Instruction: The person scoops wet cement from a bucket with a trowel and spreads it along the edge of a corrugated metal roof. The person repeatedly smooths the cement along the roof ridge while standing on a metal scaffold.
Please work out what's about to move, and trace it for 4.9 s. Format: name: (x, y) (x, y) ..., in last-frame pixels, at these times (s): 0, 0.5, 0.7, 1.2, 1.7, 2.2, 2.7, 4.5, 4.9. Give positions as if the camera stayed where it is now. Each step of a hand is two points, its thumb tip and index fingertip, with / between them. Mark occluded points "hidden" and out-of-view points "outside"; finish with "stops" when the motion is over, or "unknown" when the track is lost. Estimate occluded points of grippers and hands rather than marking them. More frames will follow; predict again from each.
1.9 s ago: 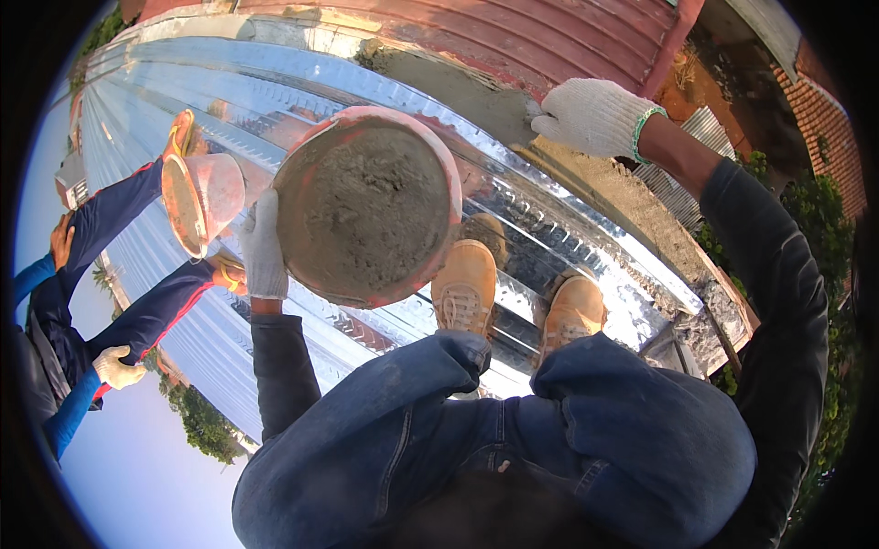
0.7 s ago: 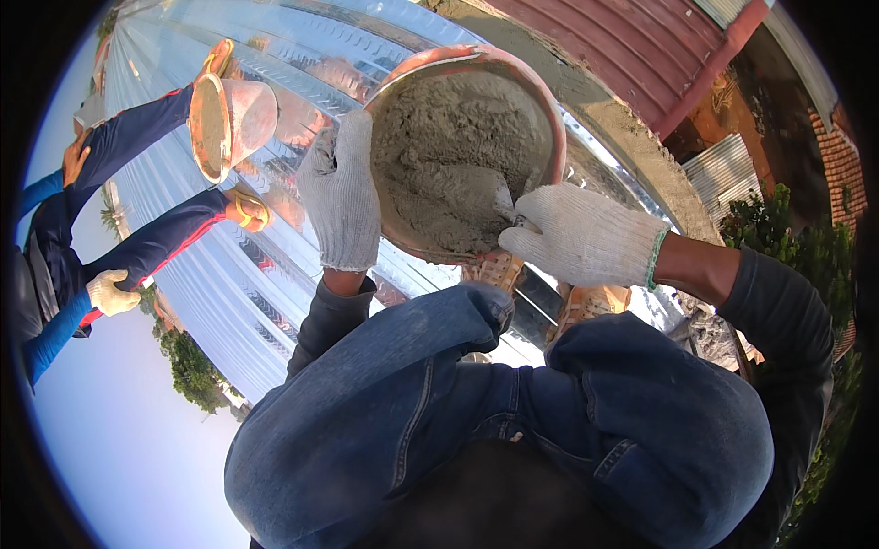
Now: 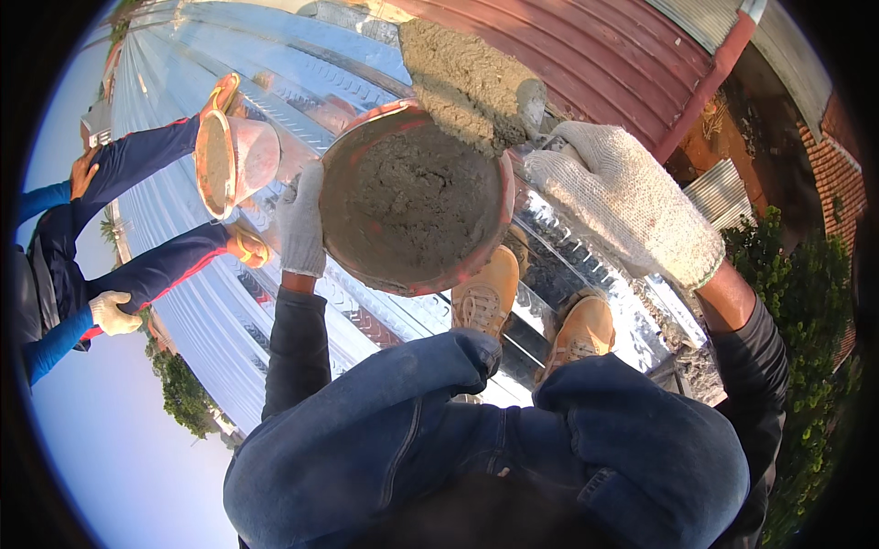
pointed metal trowel: (492, 96) (426, 49) (442, 53) (429, 43) (432, 31) (421, 42) (459, 66) (712, 250) (710, 236)
thin piece of wire: hidden hidden hidden hidden hidden hidden hidden (516, 17) (518, 92)
left hand: (310, 167)/(327, 166) (316, 185)/(334, 184) (316, 189)/(334, 187) (317, 186)/(336, 183) (320, 185)/(341, 185) (321, 189)/(343, 189) (320, 183)/(339, 182) (456, 21)/(466, 19) (483, 82)/(493, 82)
right hand: (532, 168)/(544, 156) (444, 76)/(459, 74) (469, 88)/(474, 76) (468, 79)/(467, 64) (447, 44)/(466, 40) (431, 37)/(465, 54) (491, 78)/(526, 92) (690, 307)/(682, 317) (687, 294)/(681, 295)

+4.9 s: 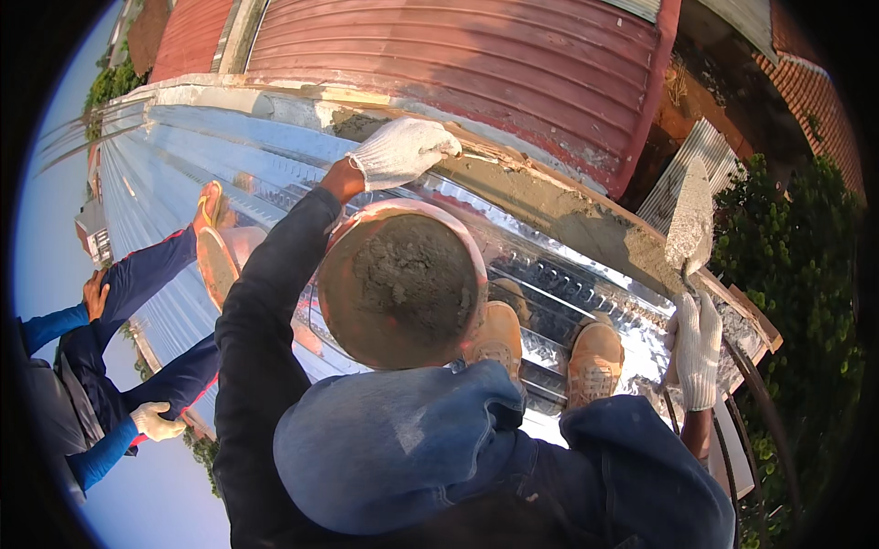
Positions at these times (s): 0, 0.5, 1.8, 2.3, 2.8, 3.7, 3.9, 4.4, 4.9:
pointed metal trowel: (691, 233) (682, 229) (665, 214) (607, 196) (558, 221) (553, 218) (557, 226) (528, 205) (528, 200)
thin piece of wire: (475, 154) (484, 160) (496, 187) (495, 186) (492, 186) (491, 185) (493, 191) hidden hidden
left hand: (440, 155)/(450, 149) (456, 159)/(463, 154) (474, 170)/(467, 165) (468, 168)/(461, 162) (470, 173)/(465, 164) (468, 172)/(463, 165) (466, 173)/(462, 167) (339, 149)/(337, 143) (301, 259)/(312, 252)
right hand: (680, 297)/(676, 298) (676, 294)/(670, 305) (662, 286)/(662, 301) (624, 286)/(635, 260) (598, 266)/(607, 249) (594, 272)/(599, 256) (595, 269)/(599, 249) (574, 241)/(571, 208) (571, 234)/(576, 219)

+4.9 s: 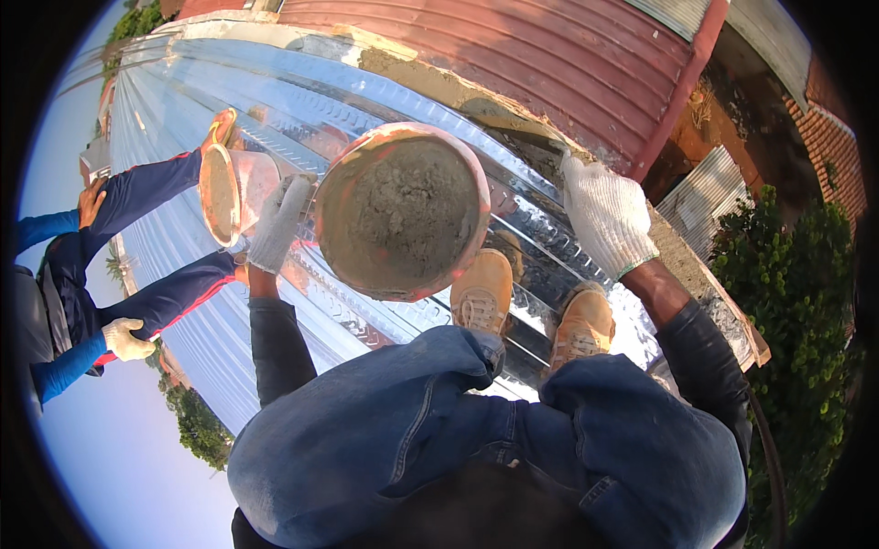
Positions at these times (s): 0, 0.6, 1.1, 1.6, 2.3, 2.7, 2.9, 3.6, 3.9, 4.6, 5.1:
pink bucket of wet cement: (401, 211) (410, 218) (442, 229) (411, 213) (406, 208) (409, 206) (406, 207) (408, 205) (411, 209) (394, 209) (380, 207)
pointed metal trowel: (538, 151) (474, 126) (455, 228) (478, 196) (501, 76) (511, 123) (533, 138) (535, 122) (468, 90) (629, 198) (699, 279)
left hand: (303, 178)/(314, 177) (320, 194)/(334, 200) (373, 190)/(365, 208) (329, 186)/(337, 188) (324, 182)/(332, 183) (326, 179)/(335, 181) (327, 178)/(334, 180) (327, 180)/(335, 184) (327, 183)/(334, 192) (309, 185)/(316, 193) (290, 191)/(297, 187)
right hand: (577, 190)/(583, 177) (547, 199)/(559, 172) (501, 258)/(522, 248) (536, 256)/(556, 247) (547, 130)/(562, 121) (540, 119)/(575, 130) (566, 139)/(603, 150) (579, 130)/(600, 128) (502, 86)/(525, 88) (665, 222)/(682, 223) (725, 292)/(737, 290)

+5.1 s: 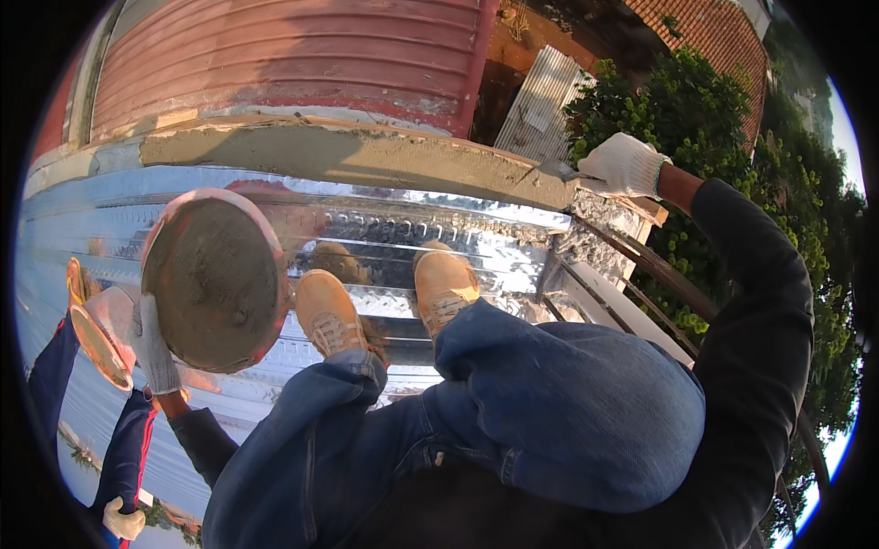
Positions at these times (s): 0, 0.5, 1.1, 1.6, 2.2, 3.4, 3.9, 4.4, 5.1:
pink bucket of wet cement: (216, 281) (217, 281) (232, 289) (239, 294) (235, 287) (228, 288) (221, 274) stops
pointed metal trowel: (547, 181) (566, 152) (355, 174) (265, 192) (272, 281) (245, 257) (253, 305) (128, 120) (132, 146)
left hand: (145, 310)/(149, 302) (144, 305)/(154, 313) (151, 322)/(162, 321) (180, 294)/(193, 310) (169, 297)/(189, 299) (153, 260)/(164, 264) (149, 254)/(162, 259) (159, 271)/(169, 271) (163, 273)/(174, 284)
right hand: (582, 180)/(595, 172) (610, 145)/(622, 130) (438, 154)/(438, 129) (379, 184)/(337, 160) (341, 266)/(311, 248) (310, 269)/(328, 239) (300, 317)/(333, 294) (164, 160)/(195, 134) (137, 141)/(160, 129)

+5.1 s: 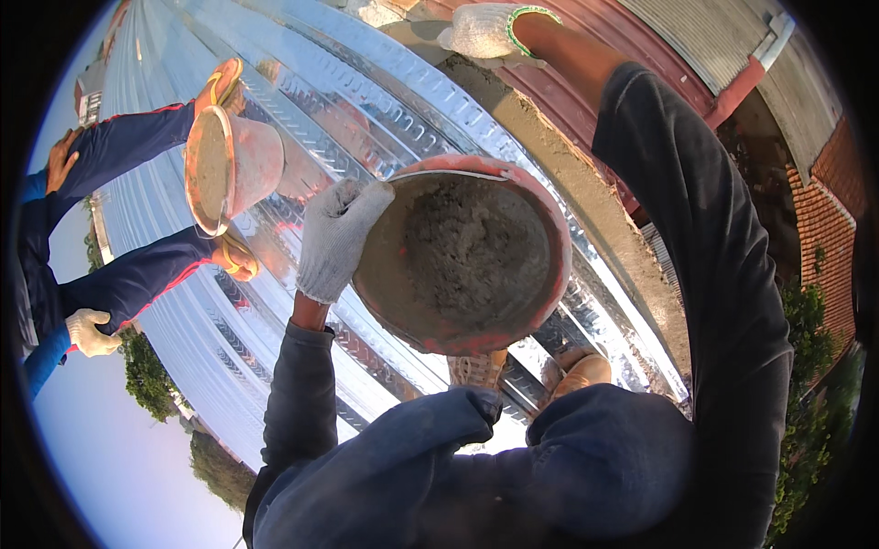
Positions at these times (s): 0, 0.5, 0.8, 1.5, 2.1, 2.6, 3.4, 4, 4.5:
pointed metal trowel: (426, 37) (469, 82) (509, 122) (661, 191) (734, 272) (728, 271) (753, 385) (736, 416) (741, 409)
left hand: (381, 194)/(377, 210) (374, 192)/(373, 204) (358, 184)/(361, 194) (329, 103)/(338, 95) (458, 107)/(446, 101) (462, 105)/(438, 104) (453, 106)/(447, 98) (462, 114)/(452, 104) (462, 117)/(453, 105)
right hand: (441, 41)/(465, 54) (510, 92)/(540, 106) (560, 139)/(577, 147) (649, 258)/(650, 266) (704, 321)/(694, 329) (695, 320)/(690, 327) (728, 418)/(719, 430) (714, 461)/(713, 473) (712, 452)/(715, 465)

